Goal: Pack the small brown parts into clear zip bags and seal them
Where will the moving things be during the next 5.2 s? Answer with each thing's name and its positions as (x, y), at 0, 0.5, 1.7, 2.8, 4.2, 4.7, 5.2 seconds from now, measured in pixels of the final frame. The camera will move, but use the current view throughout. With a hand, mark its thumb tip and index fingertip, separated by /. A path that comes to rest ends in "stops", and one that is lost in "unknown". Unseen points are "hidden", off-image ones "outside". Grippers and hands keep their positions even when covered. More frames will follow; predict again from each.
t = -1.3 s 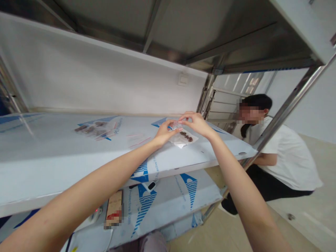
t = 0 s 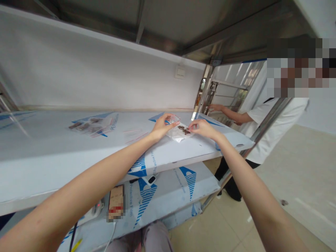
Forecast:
right hand: (190, 130)/(188, 130) (180, 116)/(177, 117) (186, 126)/(185, 126) (190, 132)/(187, 132) (194, 129)/(195, 130) (194, 130)/(194, 130) (198, 134)/(197, 134)

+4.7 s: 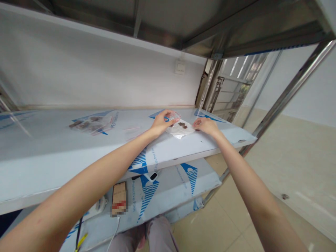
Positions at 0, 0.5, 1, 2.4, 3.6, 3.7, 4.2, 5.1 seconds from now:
right hand: (195, 126)/(195, 127) (199, 130)/(198, 131) (180, 118)/(179, 118) (186, 127)/(185, 128) (185, 126)/(183, 126) (185, 126)/(183, 126) (181, 113)/(180, 114) (183, 126)/(184, 127)

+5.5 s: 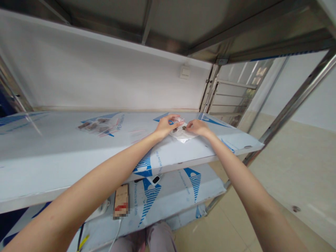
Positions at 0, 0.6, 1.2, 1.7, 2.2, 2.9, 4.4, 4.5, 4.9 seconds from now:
clear zip bag: (176, 124) (177, 124) (171, 121) (170, 126) (169, 124) (168, 125) (112, 123) (110, 123) (105, 126)
left hand: (182, 122)/(181, 117) (184, 124)/(182, 119) (175, 120)/(172, 112) (165, 116)/(166, 118) (165, 115)/(166, 117) (170, 115)/(171, 118) (114, 114)/(118, 115) unknown
right hand: (187, 129)/(187, 130) (182, 119)/(180, 121) (171, 116)/(172, 119) (174, 117)/(173, 116) (175, 117)/(175, 112) (172, 117)/(179, 109) (172, 119)/(173, 117) stops

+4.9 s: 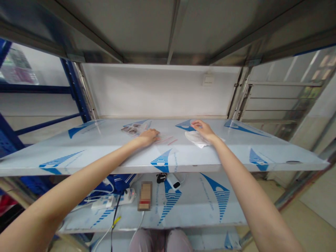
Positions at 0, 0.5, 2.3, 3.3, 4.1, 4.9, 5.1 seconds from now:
clear zip bag: (165, 140) (163, 138) (186, 131) (189, 131) stops
left hand: (158, 138)/(160, 134) (156, 135)/(158, 137) (185, 128)/(181, 131) (189, 132)/(188, 133) stops

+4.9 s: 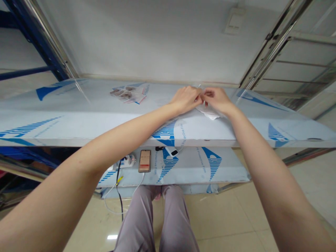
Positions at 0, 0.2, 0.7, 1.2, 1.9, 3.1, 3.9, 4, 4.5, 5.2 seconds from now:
left hand: (199, 98)/(198, 99) (198, 98)/(196, 98) (201, 98)/(207, 89) (202, 102)/(208, 91) (203, 94)/(203, 83) (202, 96)/(200, 87) (204, 96)/(202, 87) (204, 96)/(202, 86) (202, 93)/(200, 85) (207, 99)/(205, 89)
right hand: (199, 95)/(200, 101) (201, 95)/(204, 100) (201, 93)/(199, 96) (201, 95)/(200, 99) (204, 87)/(201, 90) (215, 100)/(214, 101) (222, 86)/(218, 88) (223, 96)/(221, 96) (222, 104)/(219, 105) (209, 88)/(208, 88)

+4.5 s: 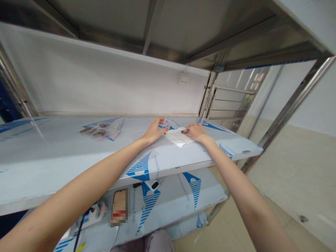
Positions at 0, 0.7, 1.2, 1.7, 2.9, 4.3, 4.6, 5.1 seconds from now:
left hand: (169, 128)/(167, 122) (173, 132)/(171, 124) (172, 131)/(170, 124) (172, 131)/(169, 124) (171, 131)/(170, 124) (172, 130)/(170, 123) (171, 130)/(169, 120) (164, 119)/(164, 121)
right hand: (187, 133)/(186, 134) (173, 124)/(173, 124) (183, 130)/(183, 130) (181, 132)/(181, 132) (184, 131)/(185, 131) (171, 120)/(171, 123) (169, 124)/(170, 129) (168, 124)/(169, 121)

